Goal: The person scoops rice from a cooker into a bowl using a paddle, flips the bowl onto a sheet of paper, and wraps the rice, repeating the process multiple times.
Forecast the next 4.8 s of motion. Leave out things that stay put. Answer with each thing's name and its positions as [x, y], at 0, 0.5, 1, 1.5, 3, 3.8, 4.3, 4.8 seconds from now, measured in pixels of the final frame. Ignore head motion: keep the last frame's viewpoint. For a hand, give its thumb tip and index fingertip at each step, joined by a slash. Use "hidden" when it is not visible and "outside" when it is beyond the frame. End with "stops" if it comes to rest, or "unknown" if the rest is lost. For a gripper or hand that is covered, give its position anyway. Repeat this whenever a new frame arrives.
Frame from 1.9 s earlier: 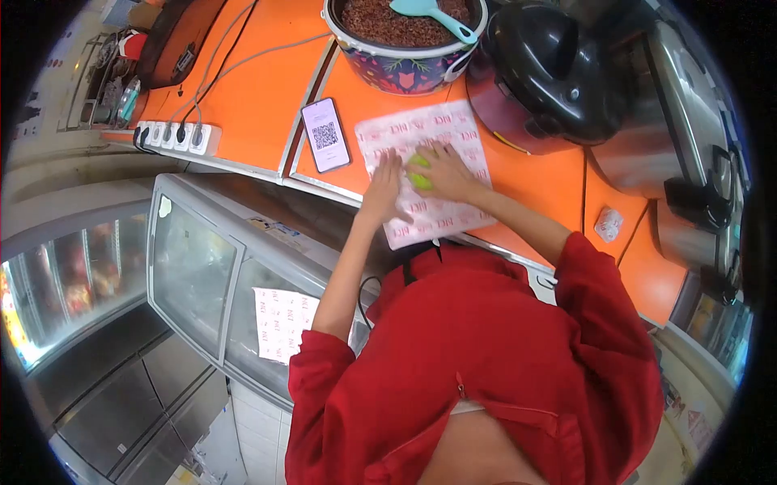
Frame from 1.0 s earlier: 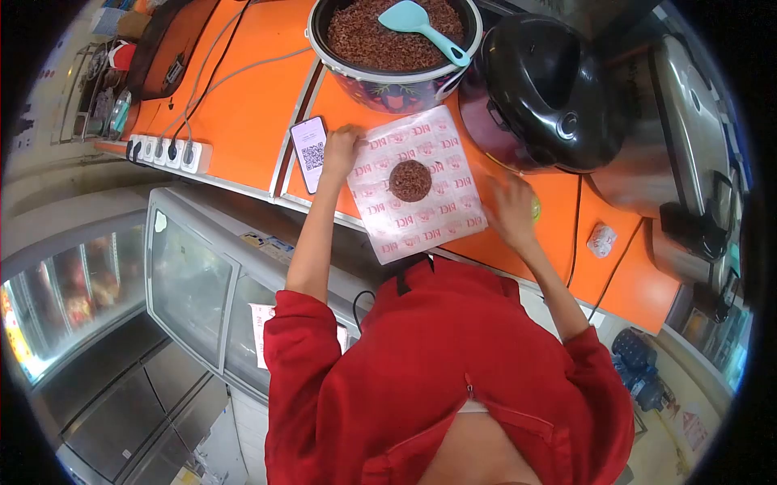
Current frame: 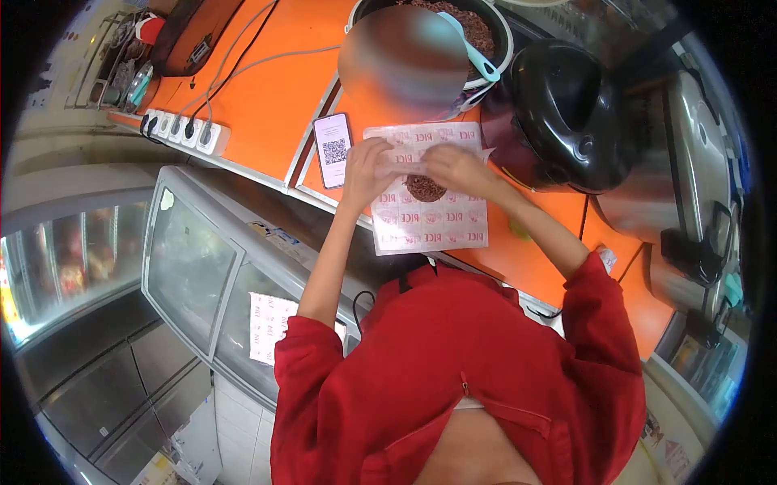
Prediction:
printed paper rice wrapper: [429, 196] [430, 207] [431, 209] [435, 211] [437, 192] [432, 181] [426, 182] [422, 182]
left hand: [392, 159]/[390, 155] [419, 203]/[430, 179] [420, 212]/[430, 193] [420, 208]/[429, 195] [412, 200]/[422, 187] [415, 183]/[409, 144] [379, 200]/[378, 184] [378, 187]/[367, 164]
right hand: [438, 174]/[429, 164] [453, 237]/[440, 216] [474, 219]/[472, 206] [445, 255]/[445, 244] [460, 206]/[454, 194] [463, 182]/[458, 161] stops

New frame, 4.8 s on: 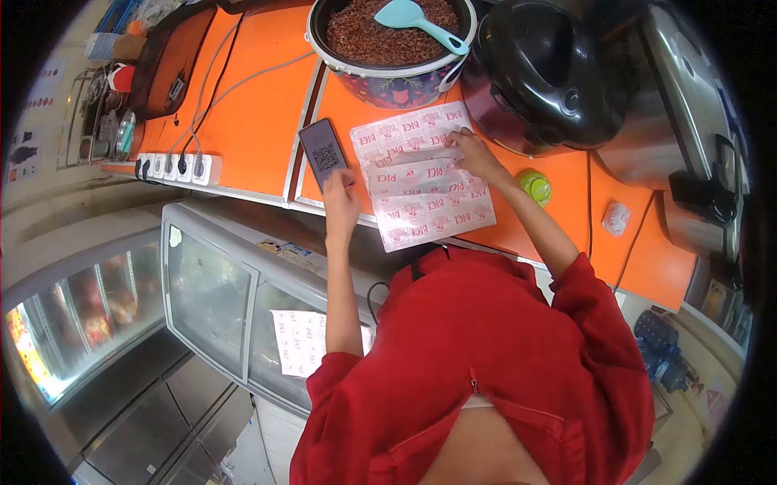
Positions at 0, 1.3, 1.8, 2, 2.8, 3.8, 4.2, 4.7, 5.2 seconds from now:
small green bowl: [534, 188] [534, 188] [534, 188] [534, 188] [534, 188] [378, 161] [354, 112] [378, 112] [357, 105]
light blue rice paddle: [416, 21] [416, 21] [416, 21] [416, 21] [416, 21] [408, 17] outside [417, 22] [444, 27]
printed paper rice wrapper: [418, 171] [428, 177] [459, 197] [486, 223] [616, 247] [611, 246] stops
left hand: [374, 185]/[357, 164] [403, 183]/[407, 170] [441, 210]/[443, 189] [478, 231]/[483, 187] [456, 215]/[440, 170] [324, 152]/[373, 125] [289, 103]/[333, 78] [298, 86]/[341, 71] [285, 86]/[331, 71]
right hand: [457, 162]/[450, 141] [455, 159]/[447, 134] [452, 201]/[455, 173] [488, 235]/[475, 186] [628, 237]/[640, 240] [437, 15]/[432, 12] outside [402, 14]/[423, 12] [428, 15]/[450, 12]

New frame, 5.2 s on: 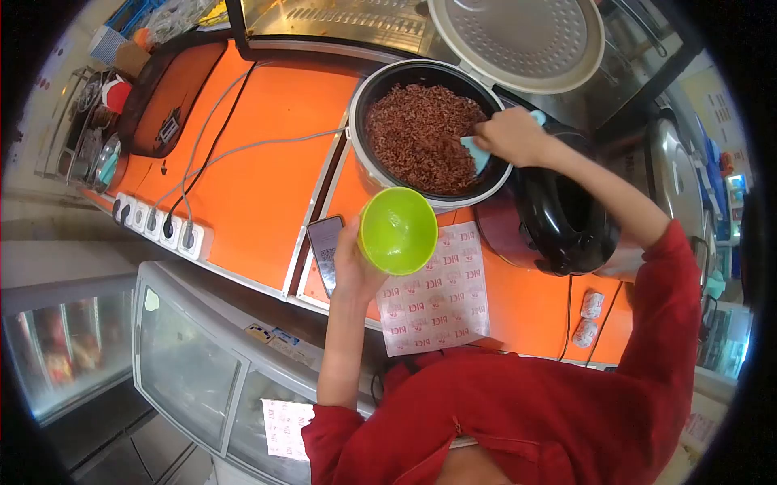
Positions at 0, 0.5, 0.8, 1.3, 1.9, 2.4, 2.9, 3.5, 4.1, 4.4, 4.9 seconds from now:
small green bowl: [398, 230] [357, 218] [361, 184] [439, 128] [429, 130] [364, 193] [356, 180] [419, 131] [427, 118] [416, 110] [413, 109]
light blue rice paddle: [483, 147] [466, 150] [457, 134] [476, 105] [500, 89] [432, 118] [437, 145] [473, 83] [489, 103] [471, 109] [486, 85]
left hand: [340, 209]/[388, 198] [306, 219]/[355, 185] [312, 179]/[351, 152] [414, 106]/[435, 100] [390, 108]/[429, 101] [332, 176]/[371, 161] [328, 163]/[367, 150] [394, 109]/[412, 104] [406, 94]/[440, 91] [397, 88]/[430, 84] [388, 90]/[427, 88]
right hand: [479, 139]/[498, 138] [460, 137]/[473, 139] [468, 116]/[474, 122] [530, 139]/[519, 97] [552, 97]/[549, 82] [438, 114]/[453, 103] [438, 142]/[451, 138] [501, 85]/[515, 86] [545, 136]/[533, 111] [524, 139]/[511, 118] [529, 112]/[515, 99]

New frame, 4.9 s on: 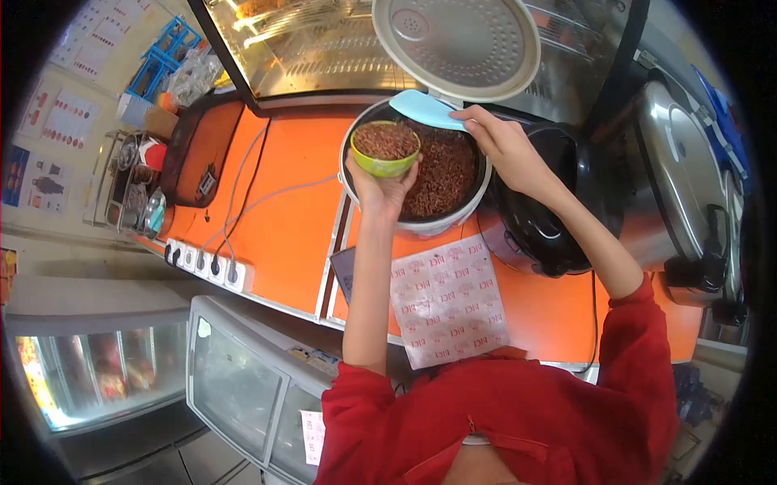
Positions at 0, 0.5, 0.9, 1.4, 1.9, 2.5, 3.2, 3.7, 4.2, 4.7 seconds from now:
small green bowl: [385, 148] [332, 220] [354, 223] [341, 223] [342, 202] [413, 154] [402, 168] [385, 149] [413, 150] [392, 218]
light blue rice paddle: [435, 112] [452, 170] [429, 185] [420, 181] [412, 158] [429, 142] [408, 145] [414, 157] [411, 128] [419, 148]
left hand: [352, 140]/[388, 129] [310, 215]/[341, 197] [331, 219]/[364, 206] [317, 224]/[348, 208] [313, 204]/[344, 187] [376, 148]/[405, 138] [364, 145]/[398, 134] [352, 148]/[379, 130] [368, 139]/[401, 127] [349, 186]/[384, 170]
right hand: [464, 128]/[453, 119] [462, 161]/[466, 145] [436, 182]/[434, 169] [429, 176]/[427, 167] [427, 145]/[430, 141] [465, 168]/[442, 142] [453, 163]/[432, 147] [458, 179]/[439, 157] [460, 154]/[441, 134] [434, 160]/[427, 142]

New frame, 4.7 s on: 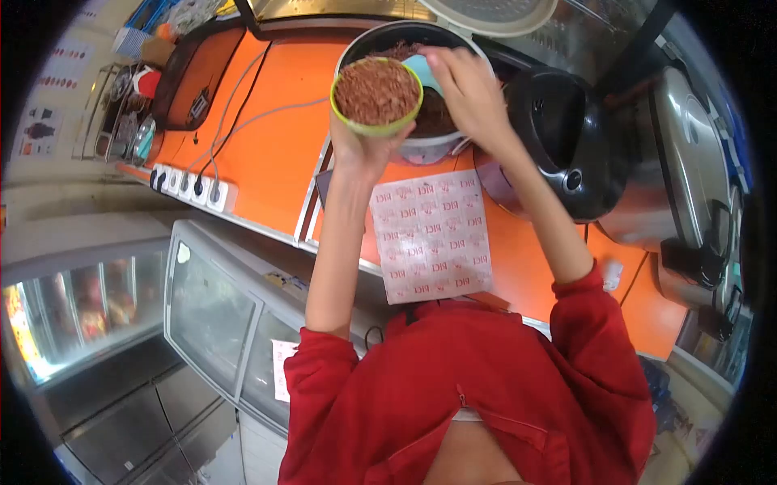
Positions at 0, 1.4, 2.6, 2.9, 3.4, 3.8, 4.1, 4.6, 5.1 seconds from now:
small green bowl: [376, 96] [447, 238] [535, 264] stops
printed paper rice wrapper: [431, 236] [432, 237] [434, 244] [434, 241] [432, 241] [433, 251] [435, 252] [437, 252] [439, 244]
left hand: [339, 86]/[379, 77] [399, 188]/[397, 179] [392, 211]/[390, 207] [377, 210]/[372, 198] [377, 230]/[356, 208] [372, 224]/[370, 212] [435, 261]/[438, 235] [436, 259]/[436, 238] [444, 260]/[434, 243]
right hand: [433, 70]/[428, 56] [439, 252]/[443, 233] [434, 206]/[429, 198] [437, 199]/[433, 195] [439, 208]/[433, 202] [437, 265]/[427, 243] [460, 293]/[450, 275] [470, 293]/[472, 286] [467, 263]/[464, 255]

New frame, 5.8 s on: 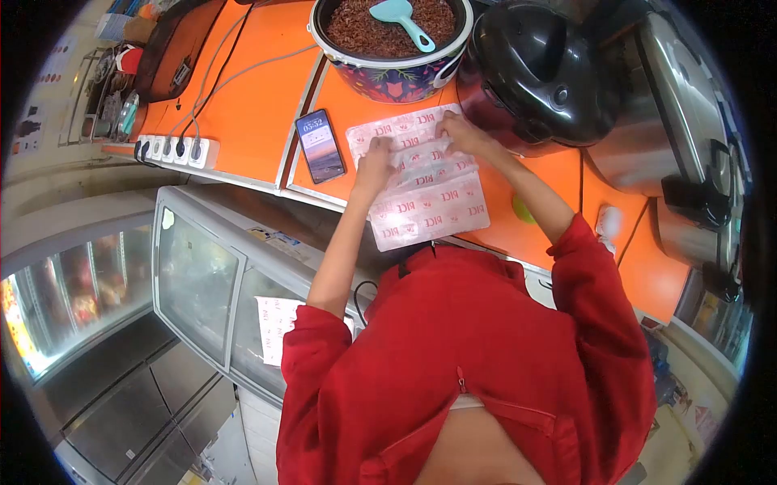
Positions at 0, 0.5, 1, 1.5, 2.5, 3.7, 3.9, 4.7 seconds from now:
small green bowl: [523, 209] [523, 209] [523, 209] [523, 209] [523, 209] [356, 91] [362, 93] [359, 87]
light blue rice paddle: [402, 18] [402, 18] [402, 18] [402, 18] [402, 18] [433, 10] [425, 11] [396, 31]
printed paper rice wrapper: [424, 164] [423, 179] [421, 170] [474, 202] [621, 230] [605, 185] stops
left hand: [394, 161]/[392, 147] [401, 196]/[404, 175] [401, 176]/[401, 155] [455, 212]/[459, 179] [508, 226]/[535, 198] [304, 77]/[341, 66] stops
right hand: [448, 144]/[438, 131] [459, 189]/[449, 178] [442, 174]/[443, 160] [462, 214]/[466, 177] [646, 223]/[651, 236] outside [413, 2]/outside [402, 22]/[418, 14]

